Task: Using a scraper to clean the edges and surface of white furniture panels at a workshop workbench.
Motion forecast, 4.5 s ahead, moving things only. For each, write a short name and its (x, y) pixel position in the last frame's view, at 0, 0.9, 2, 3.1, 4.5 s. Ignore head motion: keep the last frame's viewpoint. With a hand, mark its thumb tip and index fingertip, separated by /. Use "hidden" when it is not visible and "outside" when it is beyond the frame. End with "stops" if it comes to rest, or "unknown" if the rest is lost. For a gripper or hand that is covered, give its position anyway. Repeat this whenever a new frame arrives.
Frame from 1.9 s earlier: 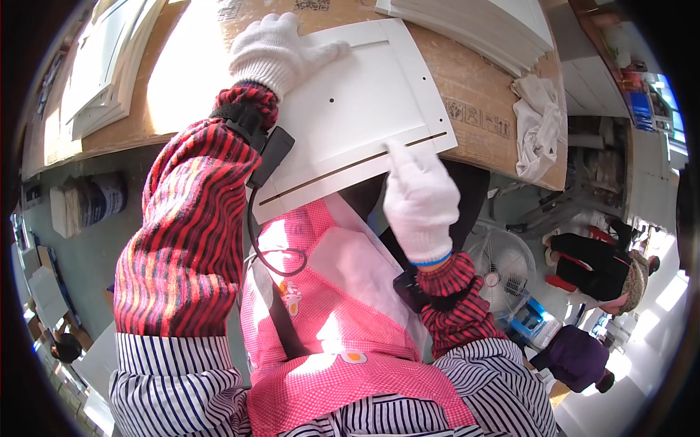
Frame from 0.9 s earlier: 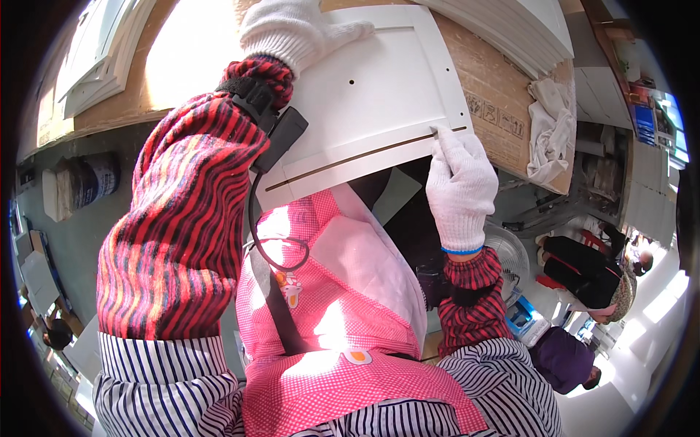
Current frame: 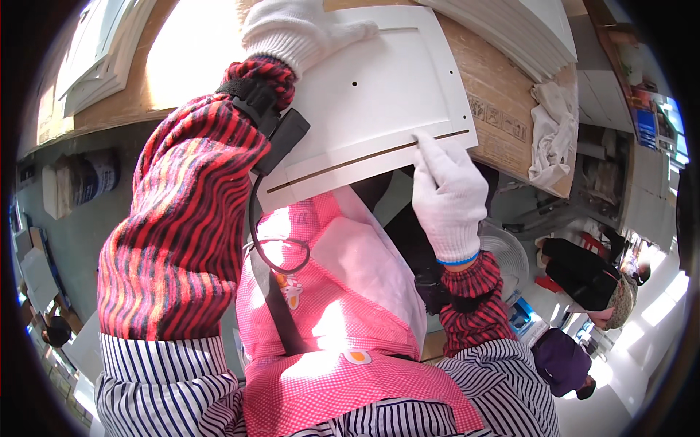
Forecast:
white grooved cabinet panel: (354, 84) hidden (353, 85) (360, 84) (369, 98)
right hand: (426, 154)/(423, 133) (445, 134)/(444, 123) (296, 210)/(294, 186) (361, 169)/(360, 135) (486, 131)/(488, 114)

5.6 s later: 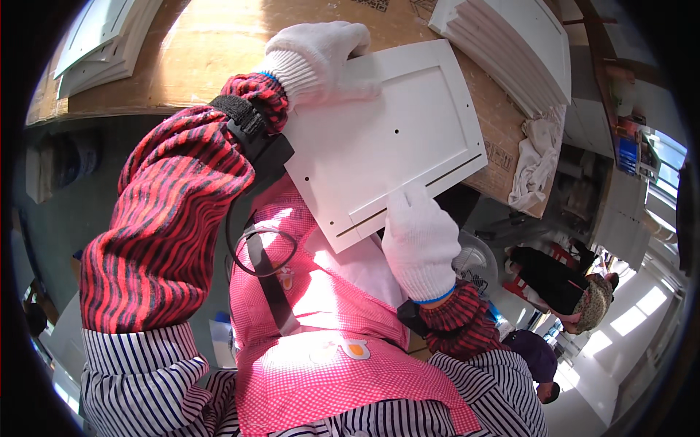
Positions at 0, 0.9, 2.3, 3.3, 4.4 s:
white grooved cabinet panel: (396, 131) (384, 124) (338, 73) (345, 84) (312, 82)
thin metal scraper: hidden hidden (434, 237) (455, 176) (458, 133)
left hand: (368, 86)/(348, 52) (355, 83)/(333, 52) (282, 73)/(234, 53) (305, 45)/(318, 13) (265, 69)/(261, 27)
right hand: (395, 212)/(396, 204) (373, 217)/(363, 184) (442, 210)/(432, 193) (449, 185)/(458, 170) (457, 143)/(463, 128)

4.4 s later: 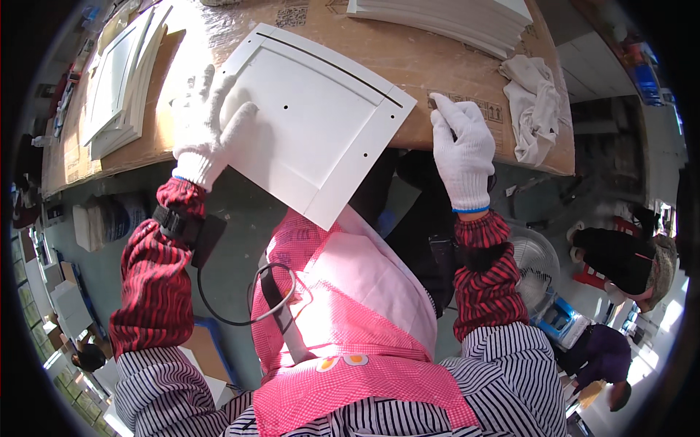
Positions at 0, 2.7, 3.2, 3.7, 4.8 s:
white grooved cabinet panel: (287, 107) hidden hidden (302, 104) hidden
right hand: (437, 114)/(436, 96) (388, 191)/(369, 168) (383, 197)/(368, 172) (388, 192)/(372, 172) (349, 225)/(335, 209)

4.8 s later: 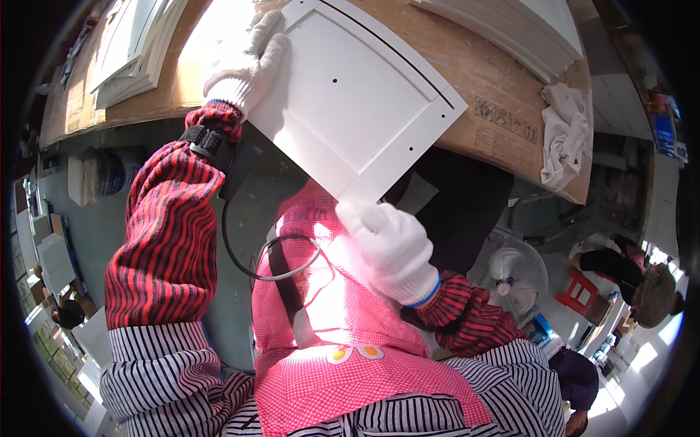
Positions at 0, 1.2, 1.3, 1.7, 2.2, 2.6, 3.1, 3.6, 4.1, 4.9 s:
white grooved cabinet panel: hidden (323, 89) (323, 88) (323, 85) (340, 81) (327, 82) (346, 69) (362, 76) (363, 79) (368, 79)
thin metal scraper: hidden hidden hidden (485, 84) (475, 120) (464, 154) (448, 199) hidden hidden hidden
right hand: (370, 219)/(359, 201) (458, 107)/(456, 87) (438, 134)/(434, 110) (484, 98)/(483, 84) (349, 245)/(331, 228) (415, 169)/(410, 144) (447, 200)/(441, 185) (466, 128)/(467, 113) (453, 137)/(455, 127) (312, 180)/(313, 169)

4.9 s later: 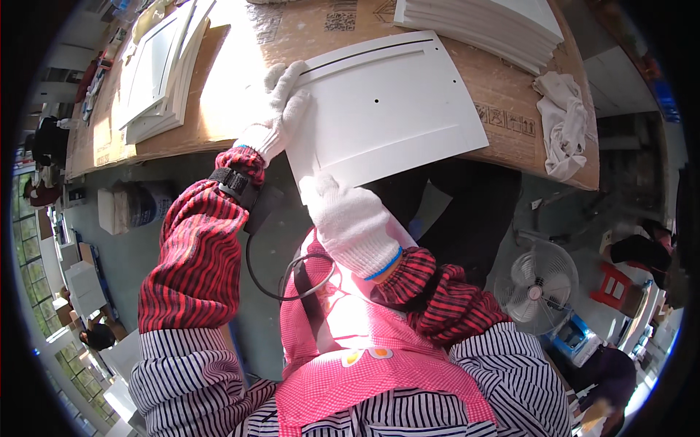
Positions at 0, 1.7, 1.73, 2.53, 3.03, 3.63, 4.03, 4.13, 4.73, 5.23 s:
white grooved cabinet panel: (376, 101) (362, 108) (362, 108) (364, 110) (365, 111) (365, 110) (365, 110) (364, 110) (364, 113) (370, 117)
thin metal scraper: hidden hidden hidden (461, 134) hidden hidden hidden hidden (446, 101) (449, 108)
right hand: (333, 195)/(333, 185) (485, 152)/(466, 140) (485, 146)/(465, 134) (480, 140)/(464, 133) (481, 144)/(464, 137) (480, 136)/(461, 129) (484, 145)/(463, 136) (487, 152)/(466, 146) (463, 105)/(445, 97) (467, 106)/(448, 99)

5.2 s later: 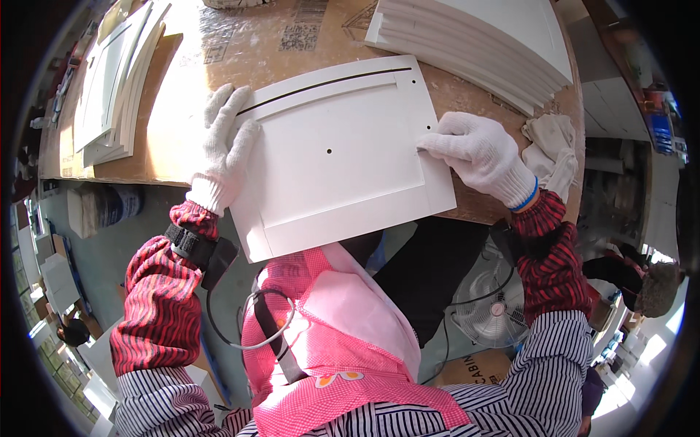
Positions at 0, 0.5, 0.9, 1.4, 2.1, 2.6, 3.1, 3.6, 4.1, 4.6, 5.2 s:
white grooved cabinet panel: (329, 151) (332, 147) (342, 132) (293, 114) (298, 146) (297, 154) (293, 171) stops
thin metal scraper: (420, 150) (423, 156) (419, 256) (382, 165) (430, 160) (427, 163) (424, 163) (421, 163) (427, 164) (424, 166) (420, 167)
left hand: (250, 125)/(245, 90) (254, 123)/(241, 89) (264, 110)/(247, 84) (250, 185)/(201, 157) (310, 239)/(329, 259) (333, 271)/(354, 284) (352, 295)/(356, 303) (353, 297)/(357, 302) stops
right hand: (442, 147)/(420, 139) (447, 160)/(428, 151) (421, 255)/(416, 245) (390, 163)/(380, 153) (432, 168)/(437, 159) (429, 174)/(432, 170) (425, 189)/(423, 181) (425, 182)/(426, 176) (431, 178)/(433, 174) (424, 190)/(422, 178) (424, 192)/(424, 180)

